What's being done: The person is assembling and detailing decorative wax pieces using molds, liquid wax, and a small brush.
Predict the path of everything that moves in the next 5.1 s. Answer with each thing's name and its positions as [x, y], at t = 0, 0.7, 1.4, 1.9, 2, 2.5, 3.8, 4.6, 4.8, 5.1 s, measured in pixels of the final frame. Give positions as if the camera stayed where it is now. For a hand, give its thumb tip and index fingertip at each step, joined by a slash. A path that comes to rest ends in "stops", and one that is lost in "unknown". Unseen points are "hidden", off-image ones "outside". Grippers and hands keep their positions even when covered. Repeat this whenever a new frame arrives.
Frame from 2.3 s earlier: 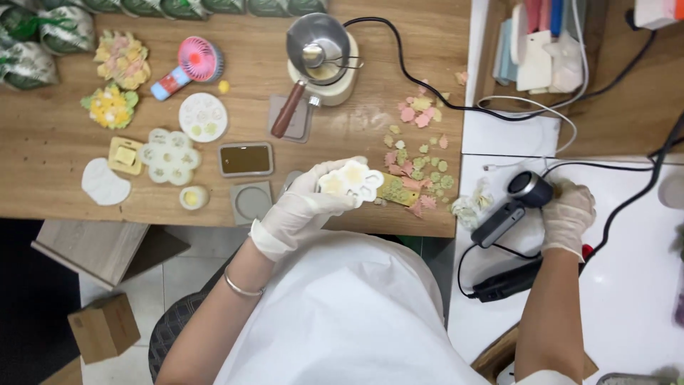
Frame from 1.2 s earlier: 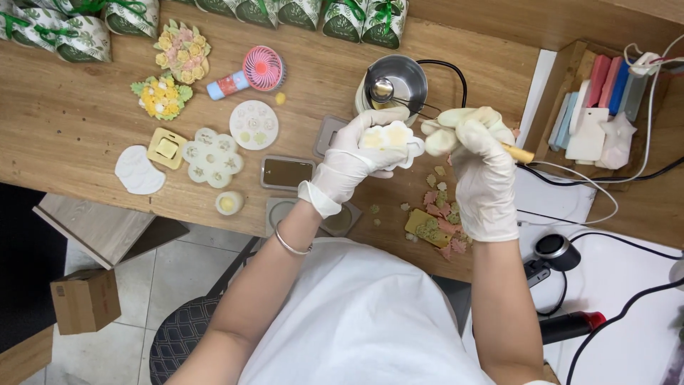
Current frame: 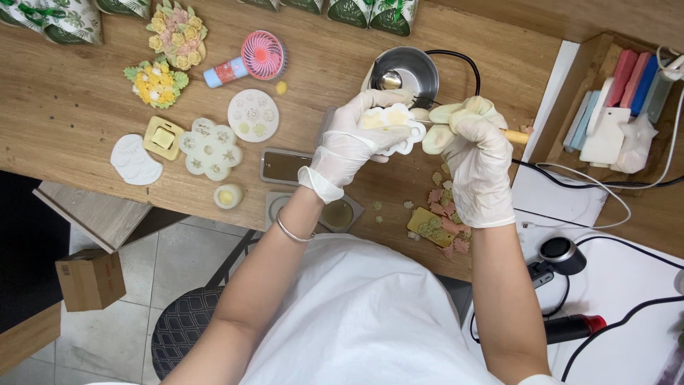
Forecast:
white silicone flower mold with yellow wax: [392, 125] [391, 125] [391, 114] [389, 112] [389, 112] [389, 110] [387, 103] [383, 98] [383, 102] [377, 99]
thin metal craft tool with wooden handle: [486, 130] [484, 131] [482, 123] [478, 119] [478, 120] [479, 120] [475, 115] [411, 139] [400, 147] [410, 144]
left hand: [410, 130]/[401, 99] [408, 130]/[405, 101] [406, 126]/[403, 96] [407, 123]/[405, 96] [405, 123]/[405, 96] [406, 120]/[405, 93] [401, 113]/[400, 87] [394, 116]/[390, 82] [388, 122]/[390, 83] [378, 119]/[374, 84]
right hand: [463, 118]/[462, 124] [461, 119]/[458, 121] [459, 110]/[463, 118] [456, 106]/[458, 113] [455, 105]/[458, 113] [456, 106]/[457, 113] [456, 98]/[446, 99] [397, 127]/[411, 121] [382, 140]/[392, 132] [396, 134]/[399, 120]

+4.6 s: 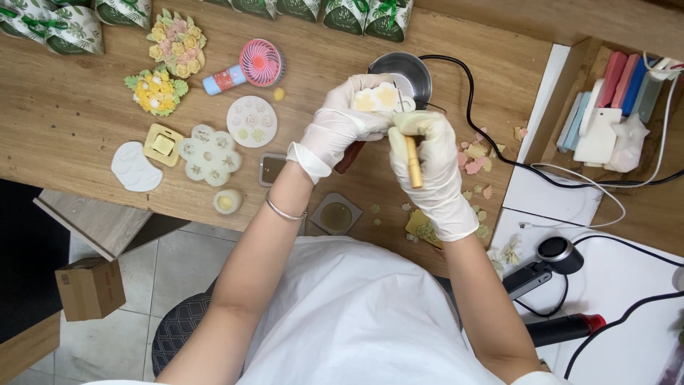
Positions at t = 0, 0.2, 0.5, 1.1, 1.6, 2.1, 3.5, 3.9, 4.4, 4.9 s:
white silicone flower mold with yellow wax: [382, 101] [382, 104] [376, 102] [388, 122] [388, 132] [389, 132] [391, 126] stops
thin metal craft tool with wooden handle: [409, 141] [399, 149] [409, 146] [469, 119] [467, 122] [464, 120] [463, 118] stops
left hand: [392, 118]/[388, 85] [387, 124]/[389, 86] [377, 121]/[373, 87] [391, 115]/[394, 104] [400, 128]/[400, 117] [402, 130]/[403, 119] [404, 116]/[404, 97] [408, 118]/[410, 102] [401, 114]/[396, 94] [403, 116]/[403, 95]
right hand: [396, 130]/[409, 124] [381, 142]/[391, 134] [395, 136]/[397, 122] [463, 108]/[458, 108] [464, 113]/[457, 116] [462, 99]/[448, 102] [470, 97]/[456, 95] [473, 98]/[457, 93] [454, 95]/[447, 94] [464, 100]/[454, 103]

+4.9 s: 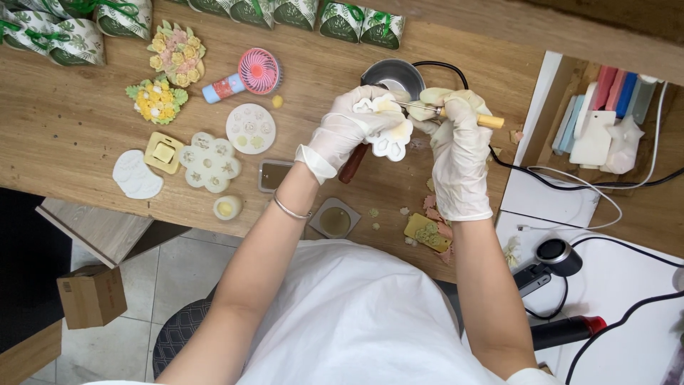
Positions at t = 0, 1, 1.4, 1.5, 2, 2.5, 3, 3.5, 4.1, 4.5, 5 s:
white silicone flower mold with yellow wax: [386, 123] [384, 112] [371, 102] [369, 105] [366, 89] [365, 74] [371, 80] [372, 83] [374, 82] [375, 83] [399, 194]
thin metal craft tool with wooden handle: [454, 113] [455, 113] [458, 68] [434, 43] [429, 61] [413, 46] [410, 41] [406, 46] [415, 42] [421, 39] [410, 49]
left hand: [396, 117]/[396, 96] [385, 126]/[385, 94] [370, 127]/[366, 62] [367, 125]/[358, 65] [359, 110]/[349, 63] [366, 93]/[350, 46] [371, 95]/[359, 52] [374, 97]/[366, 54] [373, 97]/[366, 54] [373, 99]/[367, 59] [398, 207]/[403, 171]
right hand: [456, 100]/[446, 102] [450, 97]/[445, 93] [439, 52]/[433, 47] [418, 30]/[415, 32] [402, 55]/[403, 47] [385, 59]/[397, 40] [383, 52]/[394, 41] [380, 59]/[394, 45] [387, 56]/[402, 40] [392, 50]/[405, 36] [390, 56]/[398, 50]

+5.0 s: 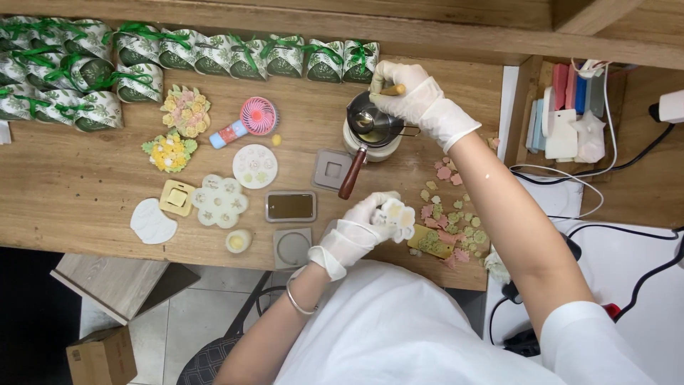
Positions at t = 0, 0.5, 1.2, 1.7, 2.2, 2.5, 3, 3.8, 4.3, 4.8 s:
white silicone flower mold with yellow wax: [395, 218] [390, 194] [391, 199] stops
thin metal craft tool with wooden handle: [389, 92] [407, 94] [393, 100] [409, 100] [433, 109] [453, 134] [415, 203] [408, 222] stops
left hand: [397, 227]/[397, 195] [393, 200]/[385, 184] [496, 217]/[506, 194] [424, 149]/[419, 145] [398, 97]/[399, 55] [364, 114]/[360, 87] [367, 200]/[353, 155] [406, 242]/[410, 214] [469, 313]/[471, 305] [441, 291]/[432, 276]
right hand: [373, 99]/[379, 94] [388, 107]/[387, 101] [382, 114]/[387, 103] [392, 112]/[398, 101] [409, 113]/[415, 111] [447, 109]/[436, 118] [404, 194]/[410, 185] [426, 229]/[427, 205] [467, 231]/[451, 224] [466, 247]/[455, 240]

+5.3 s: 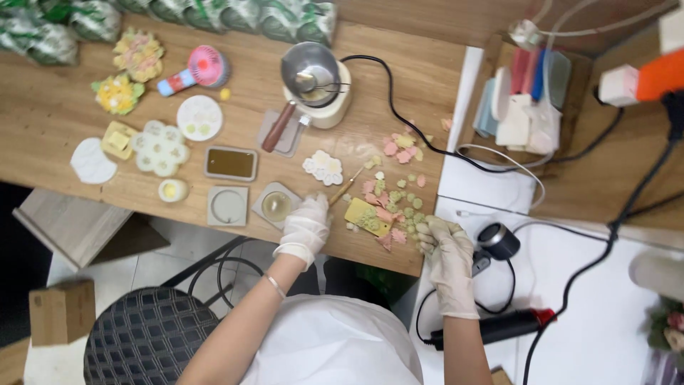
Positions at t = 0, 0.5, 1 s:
left hand: [329, 213]/[322, 205] [325, 197]/[323, 195] [249, 247]/[249, 239]
right hand: [433, 220]/[430, 218] [395, 213]/[390, 207] [365, 247]/[361, 243]

